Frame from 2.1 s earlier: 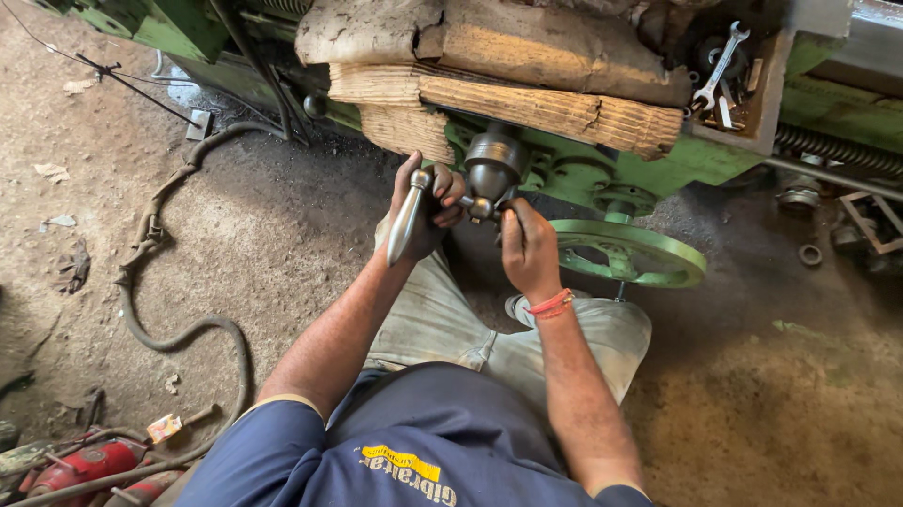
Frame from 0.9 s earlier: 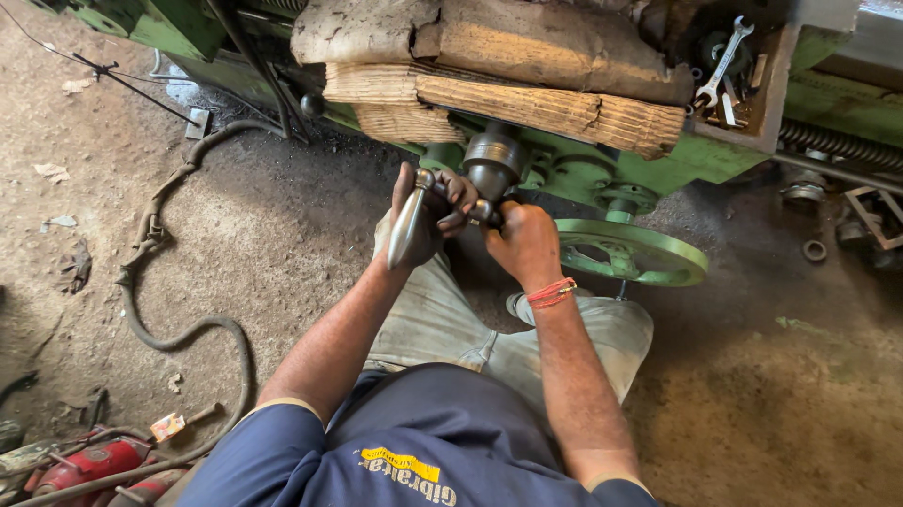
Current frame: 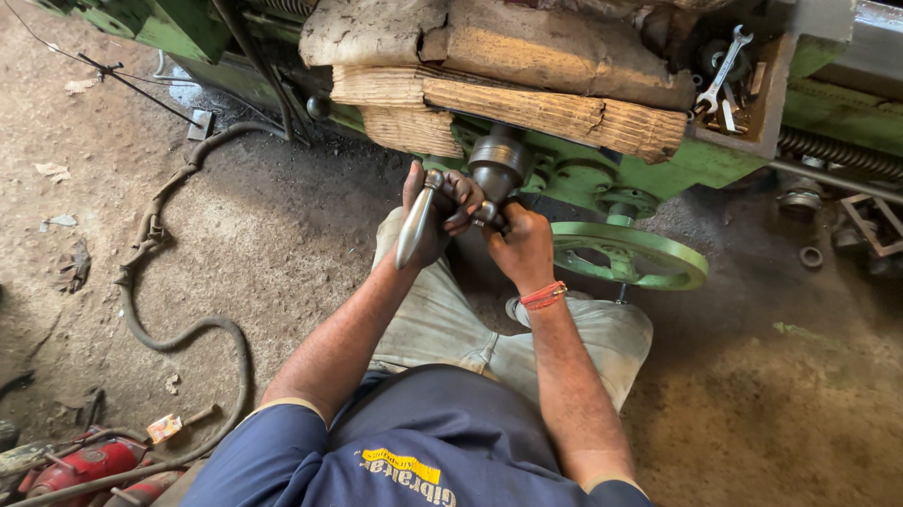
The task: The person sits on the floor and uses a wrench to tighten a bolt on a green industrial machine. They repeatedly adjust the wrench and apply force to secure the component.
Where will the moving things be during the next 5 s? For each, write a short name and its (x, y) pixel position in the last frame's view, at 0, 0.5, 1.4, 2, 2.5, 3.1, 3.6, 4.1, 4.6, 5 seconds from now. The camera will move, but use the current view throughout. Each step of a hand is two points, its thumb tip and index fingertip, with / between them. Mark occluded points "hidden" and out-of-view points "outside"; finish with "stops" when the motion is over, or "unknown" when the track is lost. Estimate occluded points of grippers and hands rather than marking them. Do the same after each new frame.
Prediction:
silver metal lathe crank handle: (420, 210) (424, 210) (438, 212) (438, 209) (431, 229) (430, 236) (433, 234) (438, 231) (443, 231) (448, 231)
left hand: (409, 159)/(460, 198) (410, 158)/(464, 196) (447, 167)/(475, 202) (457, 176)/(478, 179) (491, 210)/(505, 186) (492, 233)/(494, 202) (483, 224)/(487, 193) (490, 224)/(481, 187) (487, 222)/(469, 185) (485, 210)/(476, 184)
right hand: (492, 224)/(499, 219) (491, 224)/(500, 220) (494, 234)/(492, 243) (484, 203)/(500, 195) (430, 192)/(431, 186) (432, 205)/(433, 195) (447, 196)/(435, 190) (435, 210)/(437, 190) (442, 210)/(443, 186) (446, 213)/(449, 186)

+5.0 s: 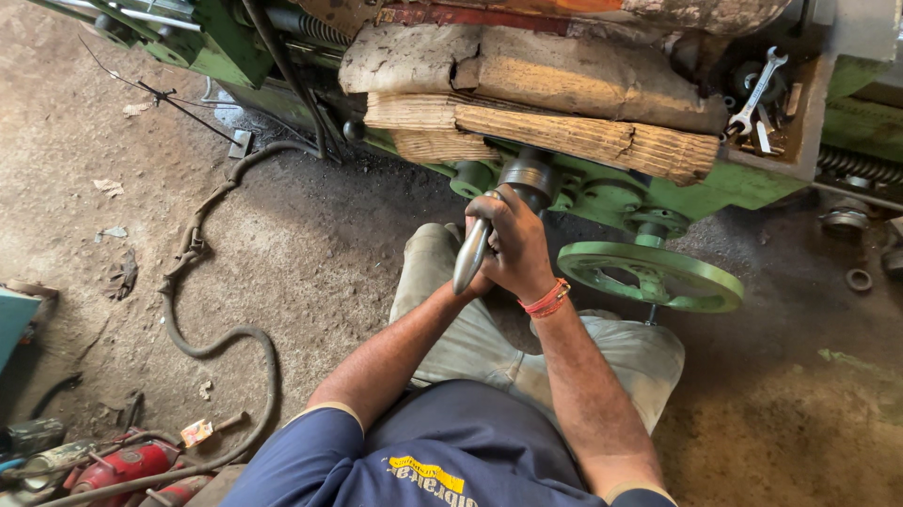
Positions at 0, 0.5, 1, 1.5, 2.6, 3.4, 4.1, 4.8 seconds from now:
silver metal lathe crank handle: (474, 249) (478, 249) (482, 251) (487, 251) (498, 253) (506, 254) stops
left hand: (511, 230)/(501, 204) (494, 215)/(514, 202) (506, 221)/(520, 207) (513, 219)/(530, 211) (523, 234)/(528, 214) (517, 226)/(526, 230) stops
right hand: (473, 232)/(476, 207) (471, 223)/(481, 205) (474, 223)/(484, 206) (476, 220)/(488, 208) (483, 222)/(499, 210) (488, 223)/(508, 212) stops

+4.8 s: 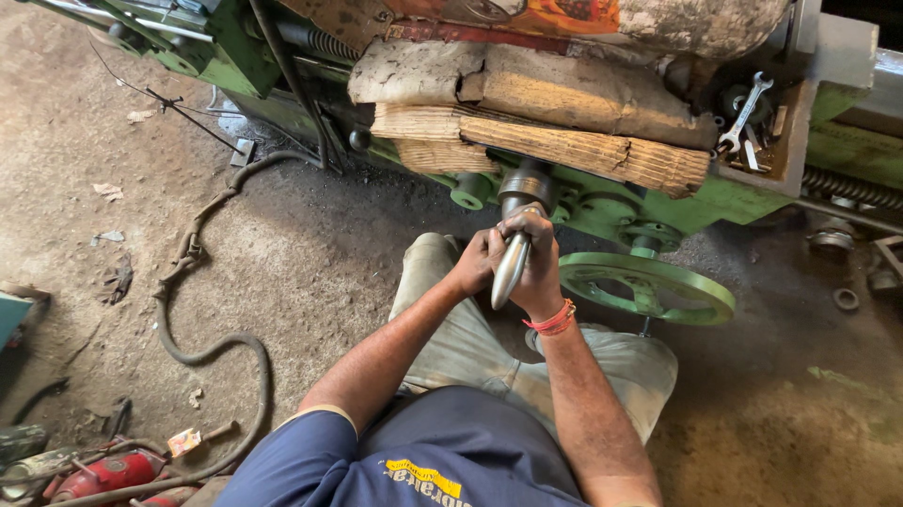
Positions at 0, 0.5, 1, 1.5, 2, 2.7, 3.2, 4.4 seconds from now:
silver metal lathe crank handle: (512, 263) (514, 263) (516, 264) (519, 264) (522, 265) (526, 265) (531, 268) (539, 270)
left hand: (512, 239)/(522, 240) (513, 241)/(519, 240) (512, 240)/(520, 236) (513, 239)/(522, 230) (512, 239)/(519, 222) (512, 238)/(515, 224) (513, 242)/(515, 227) (512, 247)/(504, 237)
right hand: (491, 234)/(513, 222) (491, 235)/(516, 221) (492, 235)/(517, 221) (494, 235)/(521, 223) (496, 234)/(523, 224) (499, 234)/(528, 223) (501, 238)/(532, 228) (508, 240)/(542, 231)

